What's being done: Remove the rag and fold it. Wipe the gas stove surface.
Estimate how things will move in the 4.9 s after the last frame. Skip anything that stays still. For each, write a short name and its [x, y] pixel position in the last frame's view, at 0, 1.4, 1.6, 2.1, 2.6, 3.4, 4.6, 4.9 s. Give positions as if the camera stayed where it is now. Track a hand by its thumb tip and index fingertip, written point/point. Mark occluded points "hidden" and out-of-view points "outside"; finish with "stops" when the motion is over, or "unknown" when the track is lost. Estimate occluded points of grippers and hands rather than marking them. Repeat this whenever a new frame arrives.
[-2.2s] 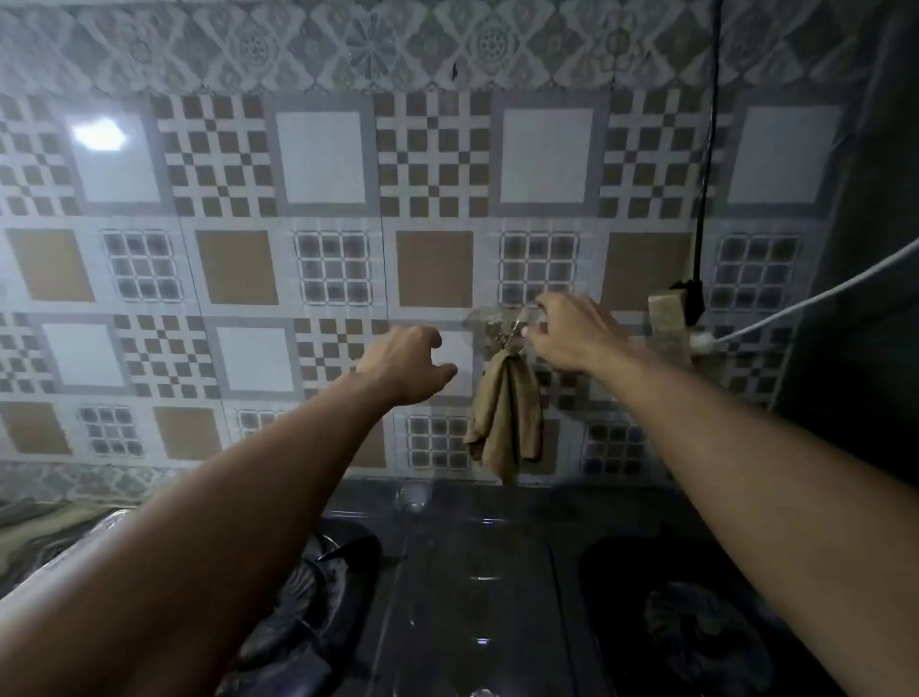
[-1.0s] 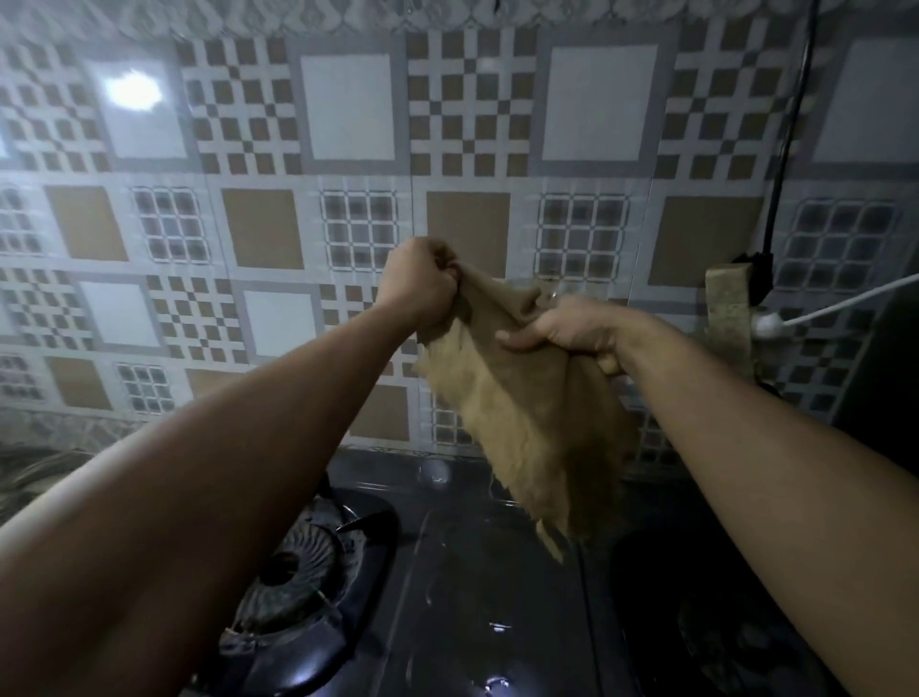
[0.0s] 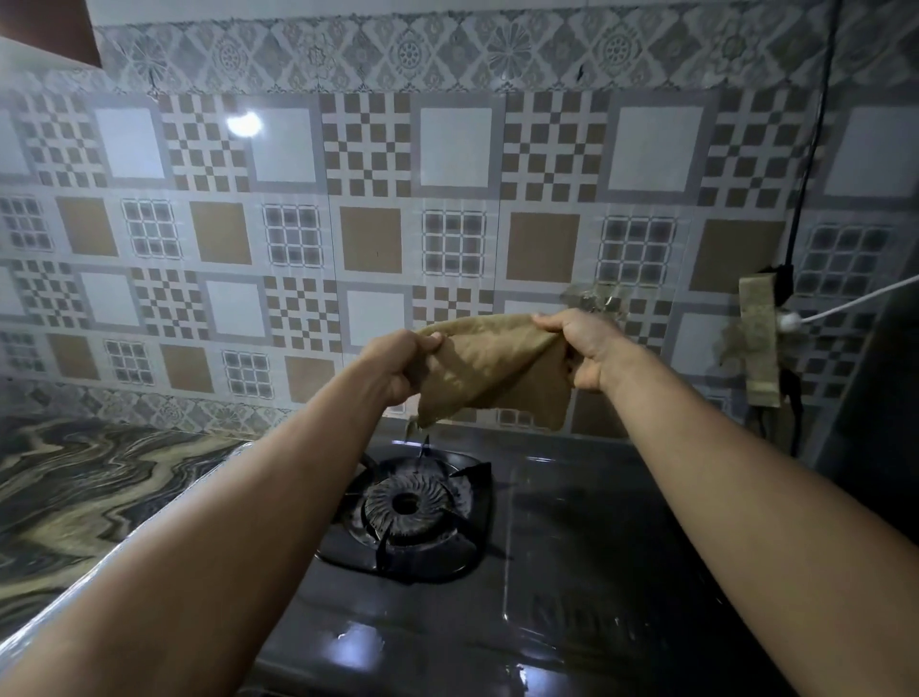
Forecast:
tan cloth rag: [492, 368] [499, 361] [507, 381] [494, 389] [519, 397] [539, 460] [456, 440] [427, 435]
left hand: [443, 346]/[442, 350] [430, 311]/[434, 314] [447, 329]/[449, 331] [505, 310]/[498, 337] [533, 365]/[536, 365] [407, 447]/[376, 427] [368, 449]/[348, 448] [367, 446]/[318, 433]
right hand: [525, 319]/[525, 330] [553, 304]/[553, 307] [549, 323]/[554, 330] [547, 289]/[505, 337] [568, 351]/[515, 382] [522, 448]/[542, 427] [438, 440]/[436, 415] [400, 439]/[401, 419]

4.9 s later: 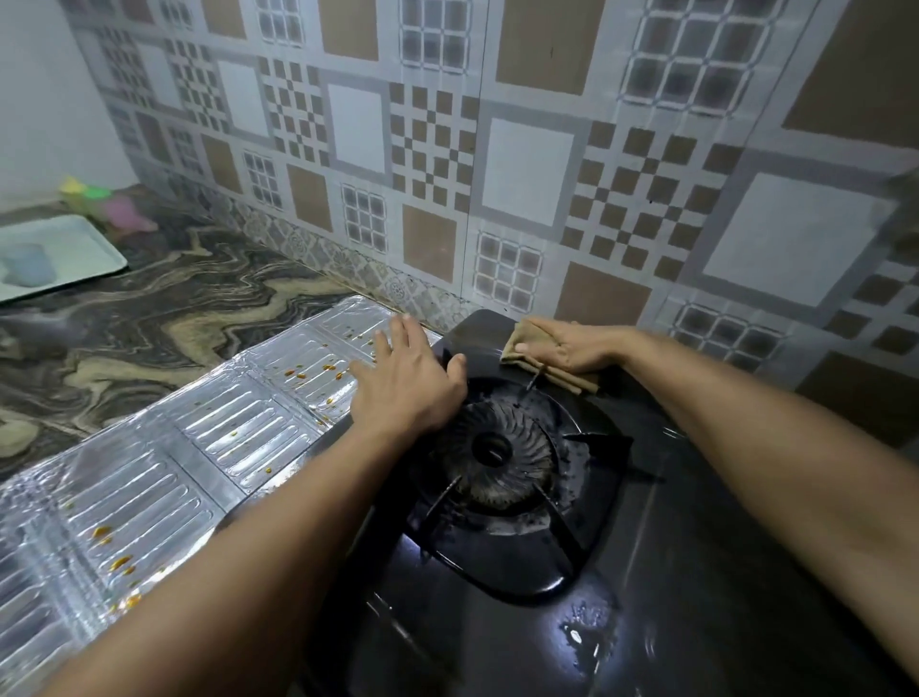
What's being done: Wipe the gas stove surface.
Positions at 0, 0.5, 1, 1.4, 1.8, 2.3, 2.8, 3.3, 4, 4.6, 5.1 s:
tan cloth rag: [546, 356] [469, 345] [533, 348] [590, 380] [657, 436] [664, 470] [640, 577] outside [328, 586] [261, 526] [236, 534]
left hand: [458, 352]/[404, 314] [461, 343]/[378, 309] [462, 350]/[368, 329] [458, 348]/[376, 327] [458, 347]/[380, 330] [492, 386]/[467, 319] [506, 385]/[465, 321] [525, 459]/[478, 363] [270, 397]/[285, 442] [209, 459]/[249, 500] [189, 523]/[227, 531]
right hand: [507, 353]/[518, 322] [437, 345]/[425, 326] [501, 353]/[514, 328] [568, 366]/[574, 327] [628, 426]/[633, 382] [638, 458]/[652, 407] [604, 564]/[636, 490] outside/[565, 597] [260, 636]/[321, 521] [209, 527]/[261, 447] [187, 535]/[252, 509]

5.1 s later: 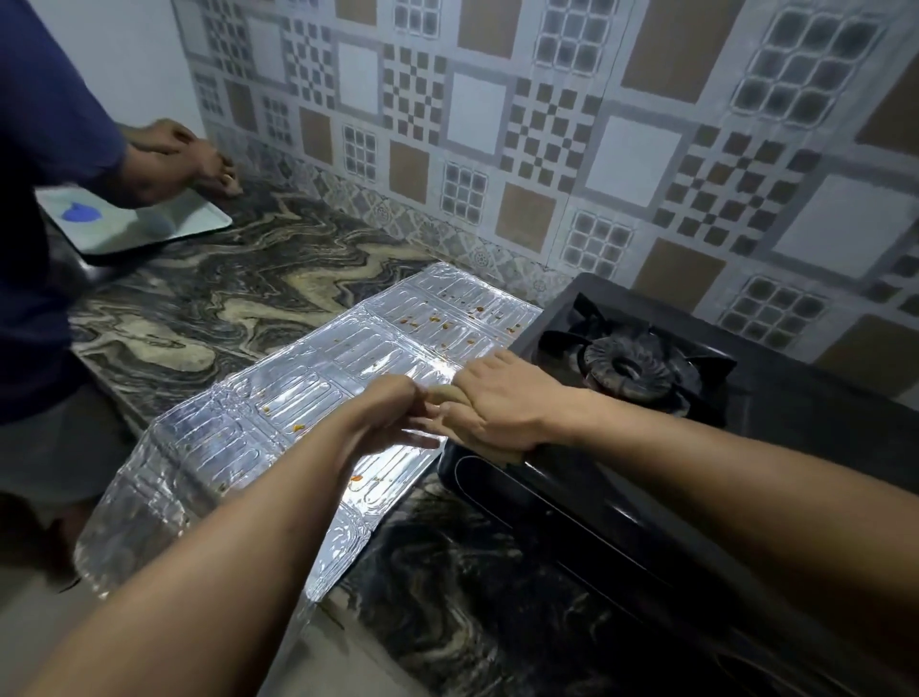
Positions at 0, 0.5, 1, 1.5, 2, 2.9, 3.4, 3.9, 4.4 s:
tan cloth rag: [467, 410] [524, 344] [535, 322] [545, 295] [610, 293] [833, 390] outside outside outside
left hand: [418, 406]/[452, 411] [492, 370]/[486, 389] [508, 362]/[492, 381] [527, 299]/[529, 323] [575, 279]/[546, 283] [795, 360]/[757, 332] [918, 406]/[871, 373] outside outside
right hand: [444, 404]/[466, 397] [493, 356]/[513, 348] [526, 329]/[516, 322] [560, 305]/[547, 298] [597, 315]/[609, 299] [823, 404]/[812, 378] outside outside outside

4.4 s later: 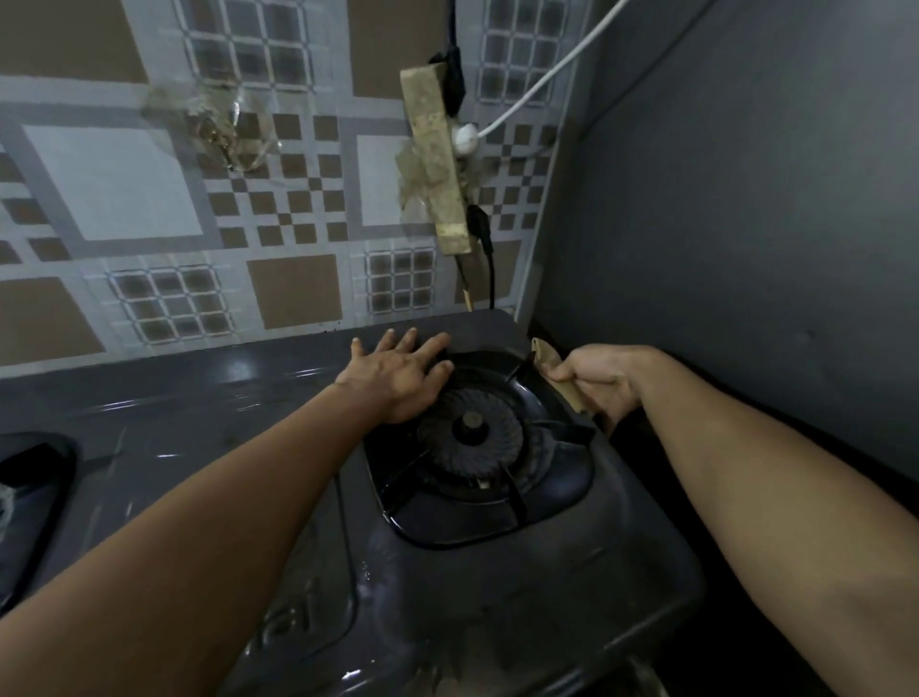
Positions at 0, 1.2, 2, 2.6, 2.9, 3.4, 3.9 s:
tan cloth rag: [563, 379] [613, 509] [644, 577] [490, 623] [563, 595] [320, 642] [278, 451]
left hand: [448, 361]/[444, 331] [431, 459]/[420, 406] [436, 459]/[430, 395] [458, 459]/[442, 402] [362, 437]/[328, 375] [102, 471]/[63, 418] [61, 445]/[34, 423]
right hand: [544, 373]/[538, 410] [582, 533]/[613, 460] [570, 579]/[650, 541] [405, 682]/[450, 567] [495, 614]/[525, 536] outside/[292, 576] [193, 483]/[271, 410]

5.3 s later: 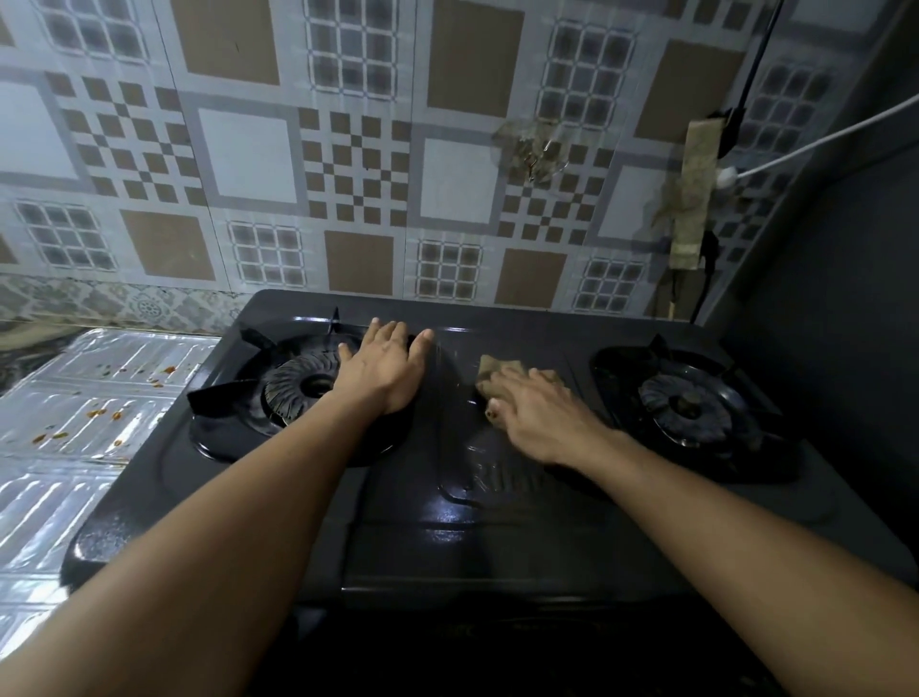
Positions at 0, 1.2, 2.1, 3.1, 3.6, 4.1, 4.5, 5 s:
tan cloth rag: [514, 382] [525, 338] [554, 324] [504, 349] [536, 396] [585, 470] [491, 527] [668, 561]
left hand: [428, 333]/[402, 324] [431, 332]/[402, 316] [434, 326]/[384, 305] [431, 327]/[380, 303] [432, 329]/[384, 308] [421, 327]/[386, 305] [436, 350]/[410, 325] [470, 400]/[448, 375]
right hand: [489, 396]/[492, 377] [486, 323]/[535, 310] [512, 318]/[559, 309] [464, 344]/[481, 317] [491, 395]/[511, 359] [542, 470]/[546, 416] [428, 571]/[439, 480] [617, 562]/[627, 489]

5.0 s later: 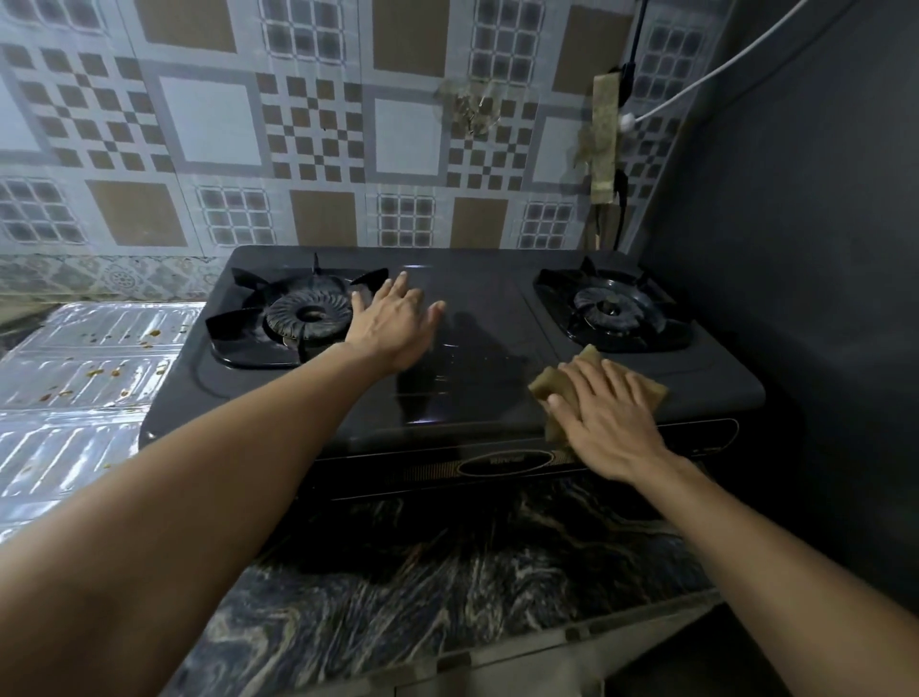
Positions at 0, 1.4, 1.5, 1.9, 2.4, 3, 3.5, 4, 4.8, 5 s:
tan cloth rag: [593, 394] [722, 378] [720, 378] [543, 387] [307, 410] [182, 407] [410, 402] [594, 395] [712, 386] [736, 406]
left hand: [440, 302]/[420, 292] [547, 369]/[520, 336] [543, 370]/[516, 337] [401, 388]/[373, 352] [93, 393]/[115, 419] [7, 465]/[70, 465] [300, 370]/[269, 358] [501, 387]/[472, 352] [552, 389]/[524, 352] [555, 391]/[525, 355]
right hand: [557, 393]/[564, 358] [691, 380]/[687, 349] [691, 385]/[678, 351] [525, 441]/[489, 378] [292, 471]/[247, 403] [165, 482]/[104, 461] [414, 455]/[364, 414] [610, 436]/[564, 384] [700, 429]/[712, 377] [741, 436]/[744, 388]

